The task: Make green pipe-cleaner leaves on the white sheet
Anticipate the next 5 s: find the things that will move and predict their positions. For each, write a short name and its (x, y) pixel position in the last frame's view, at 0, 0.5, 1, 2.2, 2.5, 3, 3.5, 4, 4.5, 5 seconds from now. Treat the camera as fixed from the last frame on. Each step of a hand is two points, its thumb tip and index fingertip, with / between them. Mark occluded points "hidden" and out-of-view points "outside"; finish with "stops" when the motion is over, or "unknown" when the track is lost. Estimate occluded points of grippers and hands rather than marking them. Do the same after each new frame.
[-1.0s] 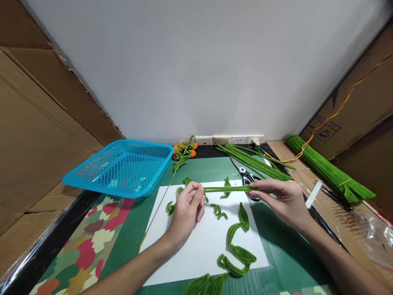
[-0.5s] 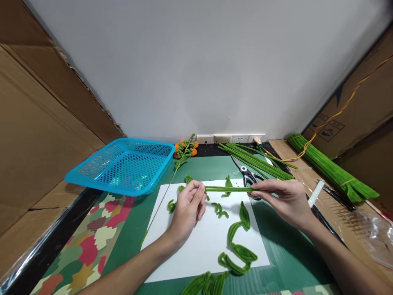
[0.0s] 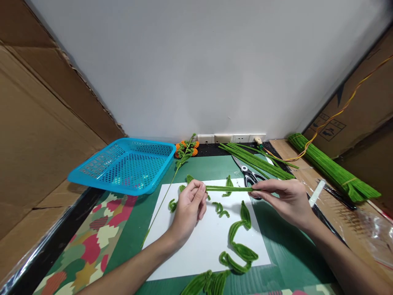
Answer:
folded green pipe cleaner: (229, 189) (231, 190) (231, 191) (230, 189) (230, 190) (231, 190) (229, 190) (229, 190) (231, 191) (226, 206)
right hand: (255, 193)/(252, 190) (253, 195)/(250, 187) (253, 196)/(249, 190) (253, 194)/(249, 191) (254, 195)/(249, 188) (253, 196)/(248, 189) (252, 195)/(249, 191) (253, 196)/(249, 192) (250, 198)/(246, 191) (238, 206)/(233, 202)

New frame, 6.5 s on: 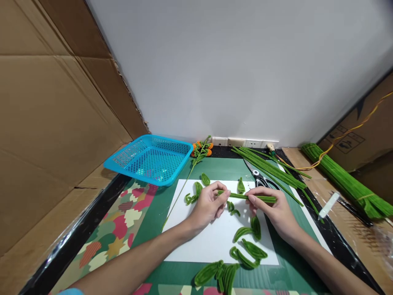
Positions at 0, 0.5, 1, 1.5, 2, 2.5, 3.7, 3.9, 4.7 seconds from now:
folded green pipe cleaner: (242, 197) (242, 199) (242, 197) (242, 199) (243, 199) (242, 199) (238, 197) (234, 195) (228, 195)
left hand: (232, 191)/(226, 195) (239, 199)/(237, 200) (237, 195)/(232, 201) (237, 195)/(232, 201) (238, 197)/(235, 201) (240, 201)/(234, 201) (238, 198)/(236, 200) (235, 195)/(233, 199) (231, 192)/(231, 195)
right hand: (249, 197)/(246, 198) (248, 201)/(247, 200) (262, 199)/(254, 198) (257, 202)/(254, 204) (251, 202)/(245, 202) (249, 204)/(244, 205) (248, 203)/(241, 202) (242, 199)/(242, 203) (233, 194)/(234, 195)

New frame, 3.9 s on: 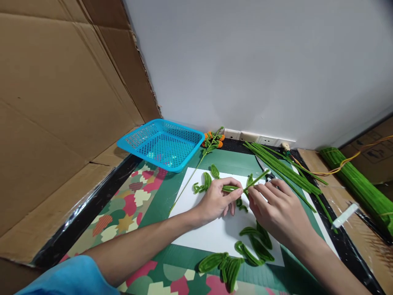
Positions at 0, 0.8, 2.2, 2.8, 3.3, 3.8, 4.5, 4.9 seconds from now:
folded green pipe cleaner: (245, 189) (239, 188) (250, 199) (267, 189) (266, 180) (268, 188) (269, 180) (265, 181)
left hand: (247, 189)/(243, 193) (243, 185)/(241, 188) (250, 196)/(250, 201) (256, 195)/(270, 197) (260, 178)/(263, 181) (274, 190)/(265, 195) (260, 191)/(269, 195) (256, 188)/(265, 191)
right hand: (253, 194)/(252, 198) (244, 188)/(244, 189) (255, 198)/(253, 202) (271, 186)/(274, 199) (273, 179)/(267, 183) (275, 196)/(276, 185) (270, 188)/(262, 195) (269, 184)/(259, 192)

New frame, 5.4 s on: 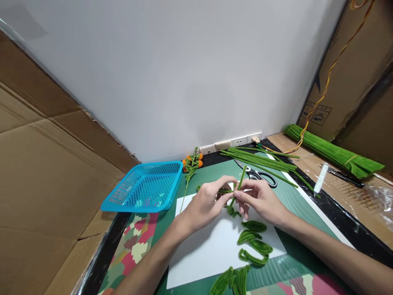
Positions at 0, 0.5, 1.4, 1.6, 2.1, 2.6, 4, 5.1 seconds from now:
folded green pipe cleaner: (236, 191) (240, 190) (239, 196) (240, 197) (240, 197) (240, 198) (241, 195) (238, 190)
left hand: (234, 193)/(239, 185) (235, 191)/(238, 194) (242, 197)/(238, 199) (243, 197)/(238, 199) (244, 198)/(239, 199) (244, 199)/(238, 199) (243, 195)/(239, 197) (241, 190)/(235, 191)
right hand: (234, 196)/(236, 199) (237, 192)/(239, 199) (251, 200)/(240, 193) (250, 199)/(239, 193) (250, 200)/(238, 194) (247, 200)/(238, 193) (246, 198)/(240, 192) (242, 191)/(241, 193)

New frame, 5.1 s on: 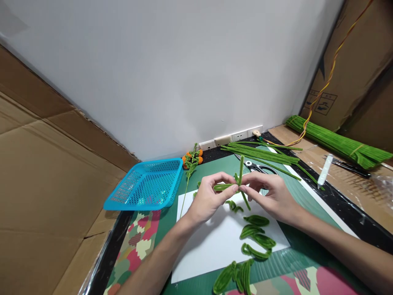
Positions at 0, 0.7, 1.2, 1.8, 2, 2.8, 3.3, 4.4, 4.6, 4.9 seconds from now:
folded green pipe cleaner: (238, 186) (240, 187) (239, 189) (241, 189) (241, 190) (255, 202) (247, 182) (248, 191) (250, 185) (246, 183)
left hand: (242, 186)/(236, 187) (245, 188)/(238, 193) (243, 188)/(238, 193) (242, 188)/(240, 194) (242, 190)/(241, 198) (242, 205)/(239, 205) (248, 187)/(243, 197) (244, 195)/(246, 197) (246, 187)/(245, 196) (241, 181)/(238, 191)
right hand: (243, 187)/(241, 189) (242, 187)/(241, 189) (239, 191)/(240, 190) (245, 190)/(244, 196) (244, 190)/(246, 198) (236, 190)/(250, 202) (251, 190)/(248, 196) (244, 188)/(248, 200) (249, 184)/(251, 194) (249, 186)/(249, 192)

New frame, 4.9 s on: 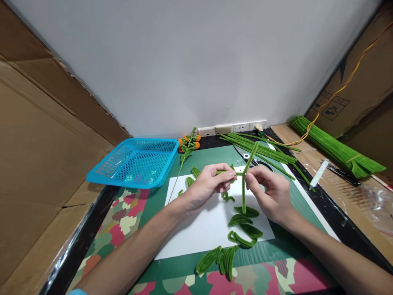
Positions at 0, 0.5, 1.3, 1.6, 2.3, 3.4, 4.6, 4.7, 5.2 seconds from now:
folded green pipe cleaner: (244, 174) (249, 172) (242, 175) (246, 178) (247, 170) (249, 172) (247, 164) (248, 162) (244, 166)
left hand: (240, 171)/(233, 181) (233, 164)/(232, 178) (241, 176)/(236, 179) (246, 184)/(234, 183) (233, 165)/(228, 174) (231, 168)/(229, 170) (224, 158)/(218, 164) (232, 167)/(229, 169) (245, 190)/(236, 176)
right hand: (246, 177)/(244, 184) (247, 172)/(246, 184) (242, 180)/(240, 179) (241, 180)/(243, 186) (243, 171)/(243, 177) (244, 169)/(250, 182) (247, 164)/(242, 171) (248, 162)/(246, 168) (245, 165)/(244, 164)

